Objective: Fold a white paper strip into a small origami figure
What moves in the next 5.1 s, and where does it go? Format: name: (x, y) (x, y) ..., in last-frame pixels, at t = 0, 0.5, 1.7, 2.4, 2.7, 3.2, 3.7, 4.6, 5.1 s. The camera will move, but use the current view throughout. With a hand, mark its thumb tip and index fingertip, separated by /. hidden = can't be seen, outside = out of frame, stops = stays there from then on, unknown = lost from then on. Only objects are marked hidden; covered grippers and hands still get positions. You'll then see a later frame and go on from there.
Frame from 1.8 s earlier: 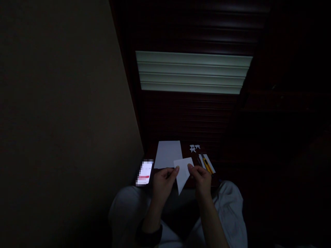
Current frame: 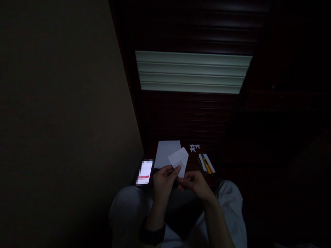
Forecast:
folded white paper strip: (179, 160) (176, 160) (178, 162) (180, 163) (181, 165) (182, 167) (182, 167) (172, 145) (171, 143)
left hand: (180, 169)/(178, 169) (178, 170)/(175, 174) (180, 171)/(178, 175) (181, 172)/(179, 177) (177, 168)/(177, 176) (179, 168)/(178, 178) (180, 167)/(176, 177) (171, 138)/(171, 138) (174, 138)/(172, 138)
right hand: (181, 179)/(179, 185) (182, 180)/(181, 186) (184, 169)/(183, 174) (187, 168)/(187, 172) (186, 168)/(186, 173) (189, 166)/(189, 173) (190, 163)/(191, 169) (176, 143)/(179, 146) (177, 143)/(179, 147)

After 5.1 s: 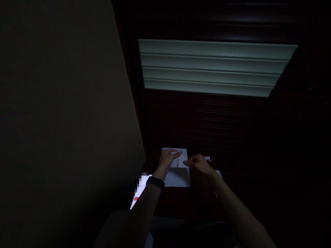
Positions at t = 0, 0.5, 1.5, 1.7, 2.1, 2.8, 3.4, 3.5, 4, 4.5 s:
folded white paper strip: (179, 161) (186, 170) (188, 182) (187, 184) (187, 184) (188, 190) (186, 192) (186, 190) (188, 187) (186, 182)
left hand: (182, 153)/(180, 152) (181, 166)/(181, 163) (185, 184)/(185, 179) (184, 182)/(185, 183) (184, 180)/(185, 181) (181, 178)/(183, 178) (184, 177)/(185, 179) (183, 176)/(183, 177) (184, 180)/(183, 178) (180, 180)/(180, 180)

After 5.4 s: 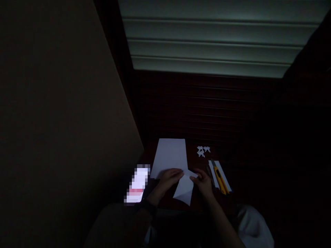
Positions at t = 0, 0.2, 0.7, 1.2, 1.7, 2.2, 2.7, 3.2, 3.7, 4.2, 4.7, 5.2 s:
right hand: (194, 177)/(196, 169) (192, 177)/(194, 169) (190, 179)/(189, 178) (192, 179)/(192, 182) (193, 183)/(189, 176) (194, 177)/(191, 175) (189, 182)/(187, 178) (187, 182)/(185, 181) (187, 182)/(186, 182) (189, 178)/(187, 180) (189, 179)/(188, 181) (186, 186)/(187, 184)

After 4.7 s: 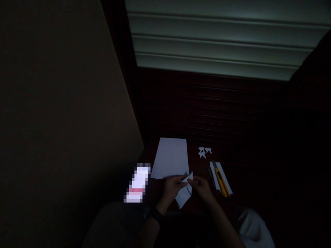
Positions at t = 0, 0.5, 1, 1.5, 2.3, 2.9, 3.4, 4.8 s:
right hand: (191, 180)/(189, 182) (188, 187)/(188, 185) (187, 186)/(188, 183) (188, 184)/(187, 181) (194, 177)/(191, 176) (193, 176)/(191, 175) (190, 180)/(188, 184) (188, 187)/(187, 187)

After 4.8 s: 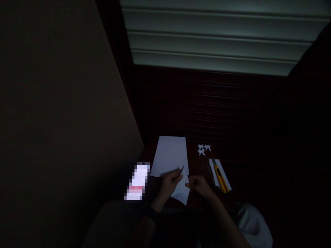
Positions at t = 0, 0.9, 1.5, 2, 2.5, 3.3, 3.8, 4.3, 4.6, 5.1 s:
right hand: (187, 185)/(187, 184) (188, 173)/(186, 171) (190, 168)/(187, 167) (190, 167)/(188, 167) unknown

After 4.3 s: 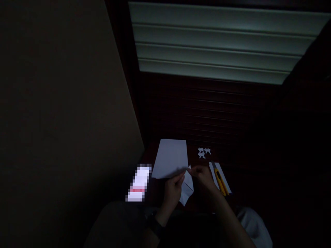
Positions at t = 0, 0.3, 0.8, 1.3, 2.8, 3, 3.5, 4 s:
folded white paper strip: (187, 187) (187, 188) (186, 187) (187, 187) (185, 195) (186, 192) stops

